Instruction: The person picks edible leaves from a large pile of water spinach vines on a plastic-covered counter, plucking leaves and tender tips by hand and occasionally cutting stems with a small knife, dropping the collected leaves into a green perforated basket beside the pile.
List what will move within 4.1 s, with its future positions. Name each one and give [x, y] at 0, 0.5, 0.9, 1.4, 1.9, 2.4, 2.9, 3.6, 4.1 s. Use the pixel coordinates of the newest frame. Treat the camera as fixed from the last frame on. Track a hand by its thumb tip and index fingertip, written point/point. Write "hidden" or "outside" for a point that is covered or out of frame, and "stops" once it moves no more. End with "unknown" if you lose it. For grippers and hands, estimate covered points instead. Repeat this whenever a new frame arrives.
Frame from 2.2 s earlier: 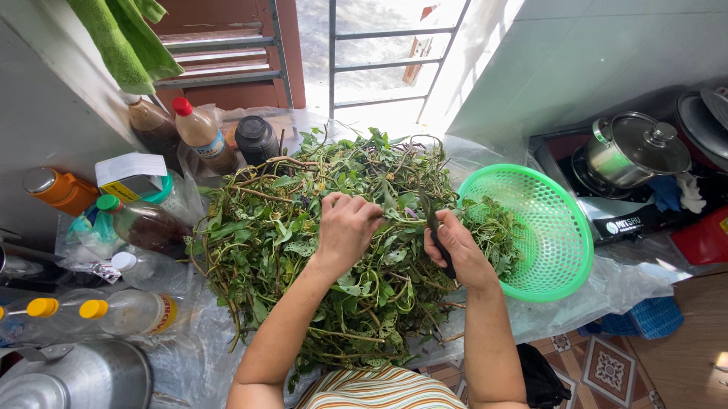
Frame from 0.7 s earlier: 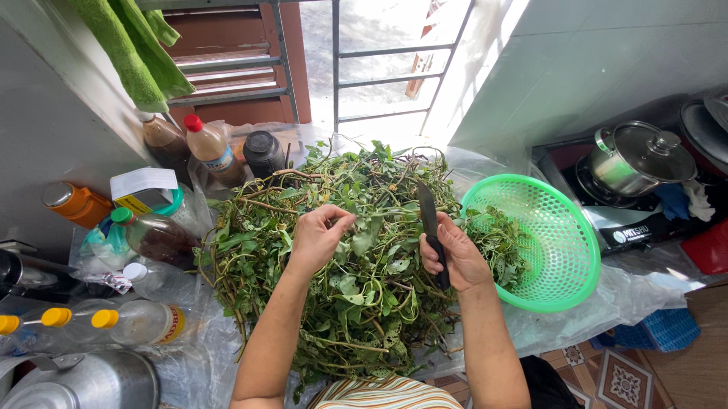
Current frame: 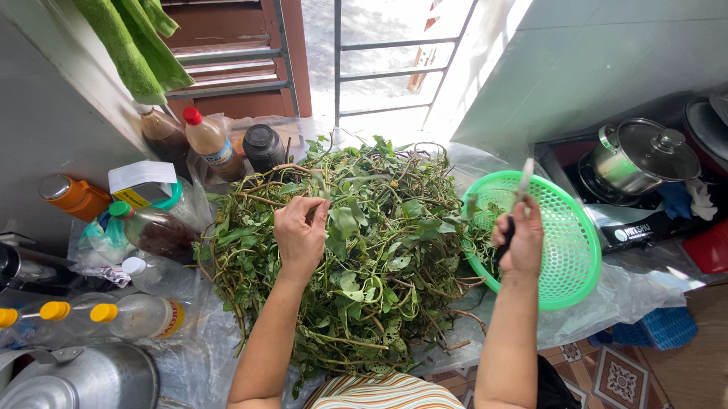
small black-handled knife: [515, 210] [415, 231] [441, 231] [433, 226] [425, 220] hidden hidden hidden hidden
leafy water spinach stem: [341, 210] [376, 222] [390, 227] [383, 222] [408, 250] [377, 217] [477, 231] hidden hidden
left hand: [328, 203]/[324, 205] [371, 227]/[367, 225] [374, 234]/[368, 232] [364, 220]/[365, 220] [384, 238]/[388, 237] [352, 217]/[350, 215] [368, 238]/[364, 232] [351, 267]/[344, 263] [276, 226]/[272, 222]
right hand: [521, 205]/[521, 196] [424, 243]/[419, 206] [438, 219]/[428, 200] [486, 218]/[505, 190] [429, 230]/[433, 214] [490, 220]/[510, 198] [494, 222]/[502, 212] [400, 249]/[395, 237] [394, 248]/[388, 240]

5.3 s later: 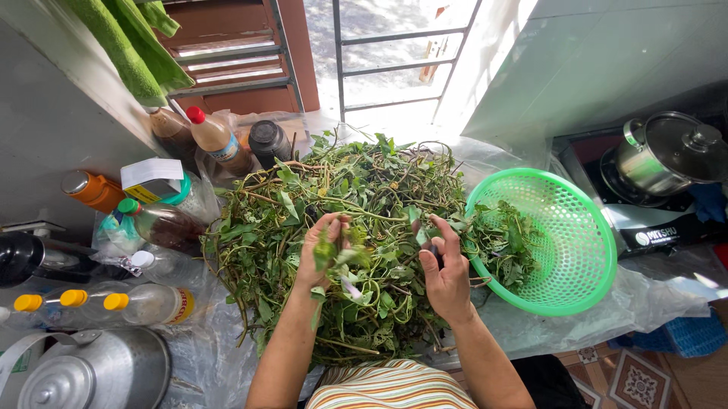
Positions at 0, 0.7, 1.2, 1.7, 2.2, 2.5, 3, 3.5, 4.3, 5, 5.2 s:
small black-handled knife: [430, 236] hidden hidden hidden [436, 225] [433, 226] [427, 227] [421, 228] [399, 233] [488, 206] [523, 208]
water spinach vine with purple flower: [339, 256] [417, 247] [402, 246] [398, 247] [405, 241] [428, 238] [401, 226] [402, 223] [382, 237] [429, 252] [406, 230]
left hand: [338, 218]/[349, 215] [395, 258]/[397, 252] [389, 244]/[392, 241] [367, 228]/[384, 228] [384, 224]/[386, 222] [408, 241]/[406, 237] [385, 228]/[382, 224] [394, 243]/[399, 233] [370, 230]/[377, 226] [423, 266]/[425, 260] [398, 244]/[402, 237]
right hand: [421, 250]/[434, 217] [451, 215]/[453, 202] [426, 246]/[417, 227] [425, 241]/[420, 220] [437, 232]/[436, 211] [462, 212]/[463, 200] [445, 239]/[440, 206] [419, 235]/[423, 219] [408, 247]/[403, 211] [484, 211]/[492, 201] [515, 211]/[559, 191]

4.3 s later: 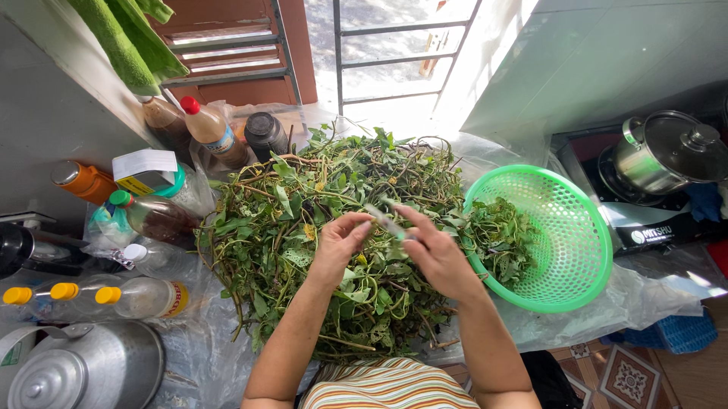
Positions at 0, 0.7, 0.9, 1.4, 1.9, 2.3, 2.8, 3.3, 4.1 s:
small black-handled knife: [396, 228] [486, 203] [521, 205] [489, 217] [457, 229] [431, 239] [415, 216] [442, 199] hidden
water spinach vine with purple flower: [379, 233] [425, 248] [404, 226] [469, 198] hidden hidden hidden hidden hidden
water spinach vine with yellow leaf: hidden hidden hidden hidden [378, 229] [317, 223] [370, 240] [382, 250] [397, 213]
left hand: [367, 225]/[374, 221] [420, 262]/[422, 256] [395, 240]/[399, 233] [396, 223]/[389, 221] [369, 216]/[363, 216] [311, 167]/[309, 170] [372, 211]/[372, 213] [390, 238]/[393, 236] [353, 229]/[356, 215]
right hand: [405, 243]/[401, 206] [482, 207]/[490, 198] [512, 208]/[557, 189] [477, 215]/[490, 204] [423, 237]/[419, 223] [437, 233]/[424, 212] [414, 220]/[413, 199] [443, 208]/[450, 201] [454, 208]/[447, 196]

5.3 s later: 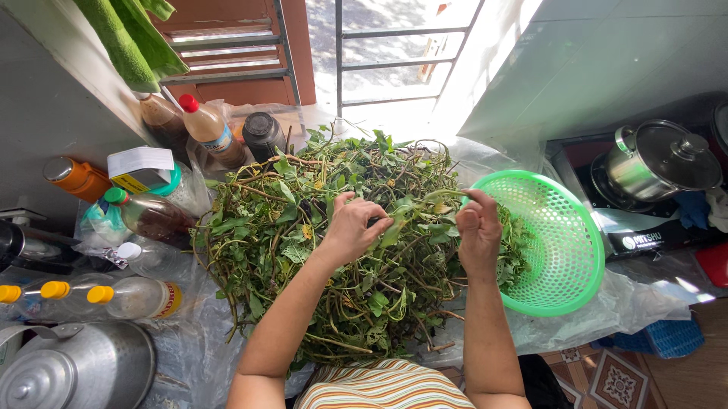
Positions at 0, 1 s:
water spinach vine with yellow leaf: [415, 210] [394, 219]
right hand: [468, 211]/[465, 193] [444, 234]/[422, 215]

